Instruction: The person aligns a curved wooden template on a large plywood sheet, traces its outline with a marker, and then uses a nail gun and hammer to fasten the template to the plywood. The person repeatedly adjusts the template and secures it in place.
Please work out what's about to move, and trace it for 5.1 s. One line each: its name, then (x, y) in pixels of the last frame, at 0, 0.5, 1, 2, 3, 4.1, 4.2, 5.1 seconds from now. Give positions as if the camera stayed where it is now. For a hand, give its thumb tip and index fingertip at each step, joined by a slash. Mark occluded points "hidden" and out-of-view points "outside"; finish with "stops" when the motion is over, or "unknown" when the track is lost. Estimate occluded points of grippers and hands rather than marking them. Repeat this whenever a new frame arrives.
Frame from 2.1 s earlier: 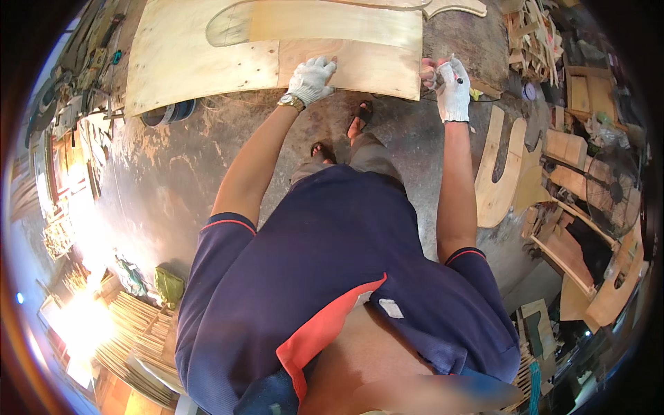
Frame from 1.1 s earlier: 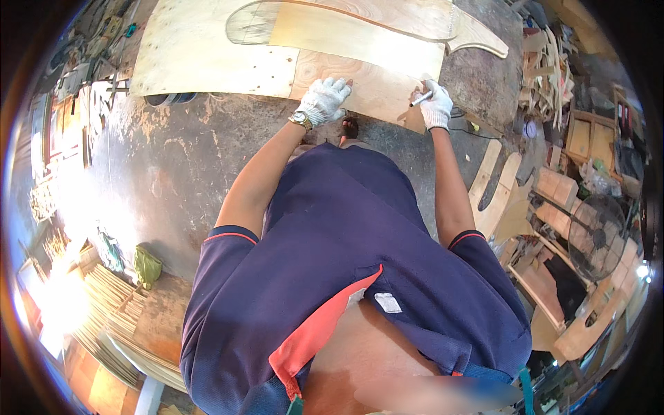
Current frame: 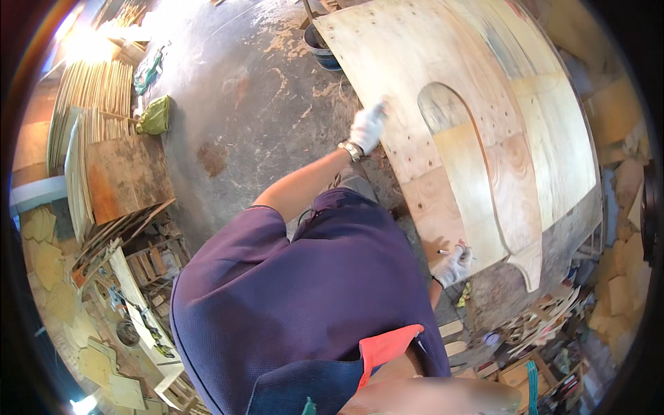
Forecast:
red and white marker pen: (447, 252) (435, 139) (451, 128) (450, 92) (465, 175) (282, 31) (286, 31) (326, 10)
curved U-shaped wooden template: (467, 78) (442, 61) (447, 65) (453, 63) (483, 82) (457, 46) (459, 44) (401, 44)
left hand: (380, 109)/(386, 105) (327, 36)/(320, 34) (336, 43)/(320, 42) (332, 45)/(327, 40) (313, 34)/(312, 29) (318, 40)/(317, 36) (320, 40)/(318, 37) (341, 39)/(343, 46)
right hand: (461, 243)/(460, 241) (436, 125)/(446, 131) (452, 110)/(457, 123) (445, 85)/(469, 97) (462, 173)/(467, 186) (276, 31)/(289, 30) (284, 31)/(297, 31) (319, 16)/(322, 19)

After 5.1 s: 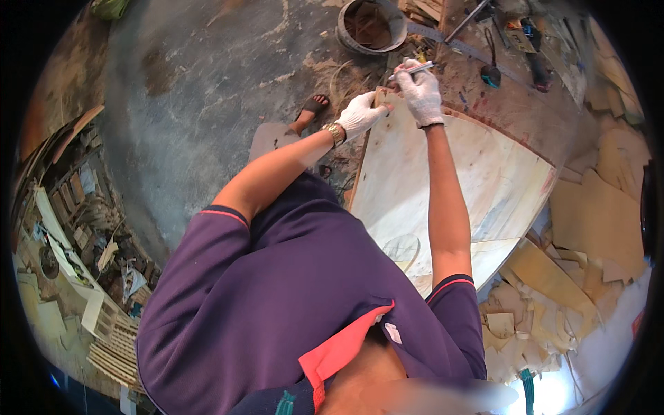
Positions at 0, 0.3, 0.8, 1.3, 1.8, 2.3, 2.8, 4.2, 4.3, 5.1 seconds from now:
red and white marker pen: (414, 70) (410, 74) (411, 68) (398, 72) (399, 73) (421, 92) (413, 98) (424, 110) (426, 112) (462, 122)
curved U-shaped wooden template: (423, 228) (442, 238) (427, 225) (430, 231) (428, 230) (424, 235) stops
left hand: (389, 108)/(383, 104) (386, 109)/(382, 101) (388, 108)/(385, 103) (393, 111)/(386, 105) (393, 113)/(386, 107) (389, 115)/(382, 106) (386, 117)/(380, 108) (382, 119)/(377, 110) (382, 120)/(376, 110) (398, 145)/(402, 130)
right hand: (397, 70)/(396, 74) (395, 73)/(395, 75) (399, 71)/(399, 69) (389, 74)/(389, 69) (390, 77)/(389, 71) (410, 91)/(407, 88) (402, 98)/(399, 94) (413, 111)/(415, 107) (415, 111)/(417, 108) (449, 118)/(449, 118)

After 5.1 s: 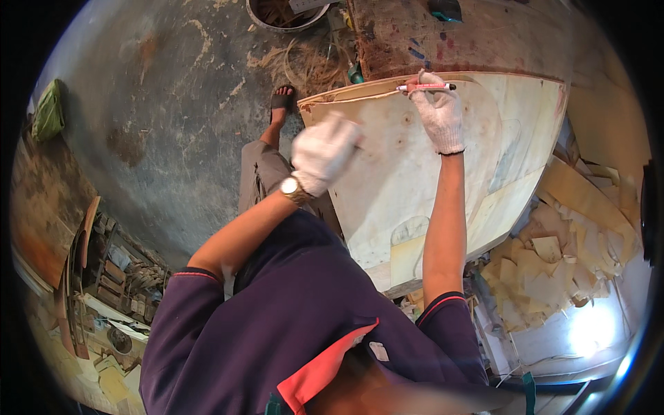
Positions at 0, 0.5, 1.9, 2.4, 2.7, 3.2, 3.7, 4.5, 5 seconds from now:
red and white marker pen: (426, 87) (405, 71) (498, 111) (498, 142) (497, 148) (499, 137) (496, 144) (471, 215) (459, 229)
left hand: (359, 144)/(354, 128) (423, 128)/(422, 115) (411, 127)/(430, 110) (409, 119)/(430, 103) (411, 112)/(432, 98) (455, 165)/(465, 155) (451, 165)/(465, 154) (456, 167)/(471, 154) (459, 167)/(472, 153)
right hand: (406, 89)/(408, 87) (393, 77)/(391, 76) (494, 110)/(488, 107) (494, 139)/(490, 137) (495, 144)/(491, 141) (498, 136)/(493, 131) (495, 145)/(492, 138) (471, 214)/(466, 211) (460, 226)/(456, 224)

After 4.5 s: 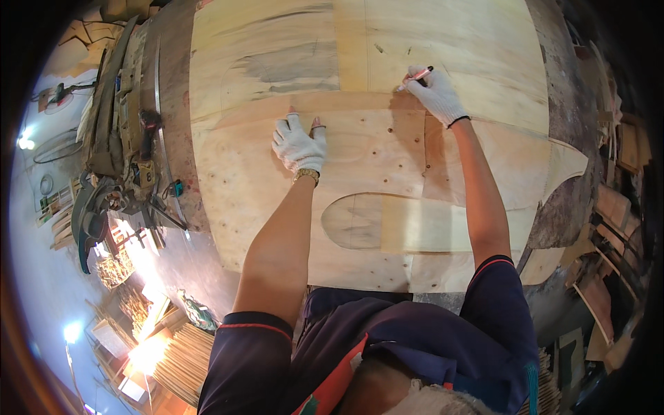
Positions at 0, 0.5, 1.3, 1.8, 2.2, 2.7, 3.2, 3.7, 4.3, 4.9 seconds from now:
red and white marker pen: (417, 77) (463, 94) (438, 73) (411, 81) (422, 86) (488, 105) (536, 125) (550, 134) (551, 145) (552, 180)
left hand: (318, 121)/(291, 110) (316, 119)/(290, 109) (506, 186)/(511, 181) (526, 178)/(537, 158) (519, 177)/(525, 157) (515, 180)/(521, 162) (523, 184)/(526, 167) (522, 182)/(530, 161) (520, 182)/(530, 160) (519, 177)/(530, 156)
right hand: (409, 82)/(411, 87) (452, 94)/(452, 99) (426, 80)/(425, 80) (409, 89)/(407, 89) (421, 93)/(417, 93) (488, 112)/(478, 108) (534, 131)/(530, 131) (548, 136)/(542, 133) (548, 147)/(544, 138) (549, 176)/(549, 176)

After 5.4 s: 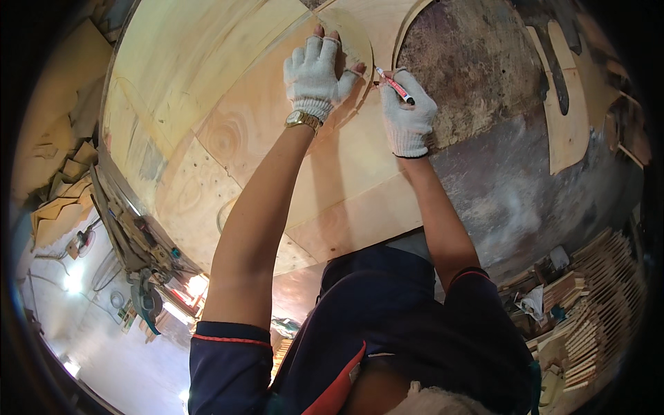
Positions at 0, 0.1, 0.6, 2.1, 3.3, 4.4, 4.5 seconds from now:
red and white marker pen: (395, 86) (393, 94) (367, 125) (225, 218) hidden (230, 219) (231, 218)
left hand: (357, 67)/(335, 36) (358, 66)/(335, 34) (355, 61)/(334, 31) (376, 52)/(352, 29) (371, 55)/(348, 32) (248, 225)/(234, 226) (249, 224)/(234, 225)
right hand: (385, 80)/(389, 80) (383, 89)/(387, 86) (359, 121)/(364, 116) (225, 220)/(224, 219) (325, 152)/(324, 147) (234, 226)/(238, 221) (233, 227)/(237, 220)

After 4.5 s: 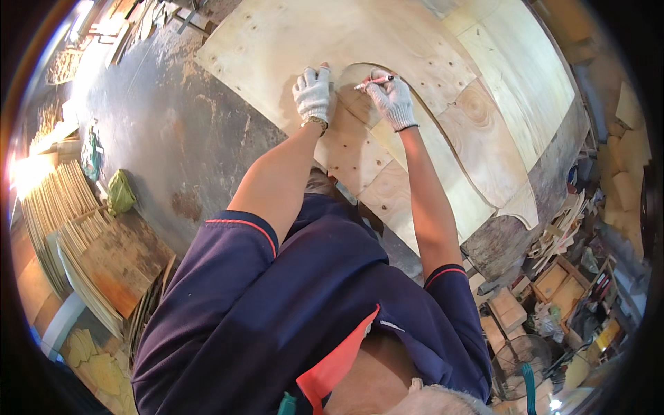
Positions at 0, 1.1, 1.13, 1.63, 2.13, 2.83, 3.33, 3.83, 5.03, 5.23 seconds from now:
red and white marker pen: (375, 82) (381, 95) (373, 96) (368, 115) (428, 177) (447, 209) (464, 235) (442, 257) (406, 266) (413, 270)
left hand: (329, 86)/(324, 67) (331, 89)/(326, 70) (331, 89)/(326, 69) (329, 88)/(326, 67) (317, 79)/(312, 61) (415, 247)/(432, 233) (411, 246)/(438, 227) (406, 241)/(438, 220) (413, 236)/(444, 217) (413, 237)/(445, 218)
right hand: (365, 85)/(365, 86) (377, 93)/(376, 92) (365, 95)/(365, 93) (361, 117)/(359, 112) (419, 178)/(417, 173) (445, 213)/(442, 204) (462, 238)/(461, 231) (441, 258)/(444, 252) (408, 262)/(410, 263) (415, 265)/(418, 266)

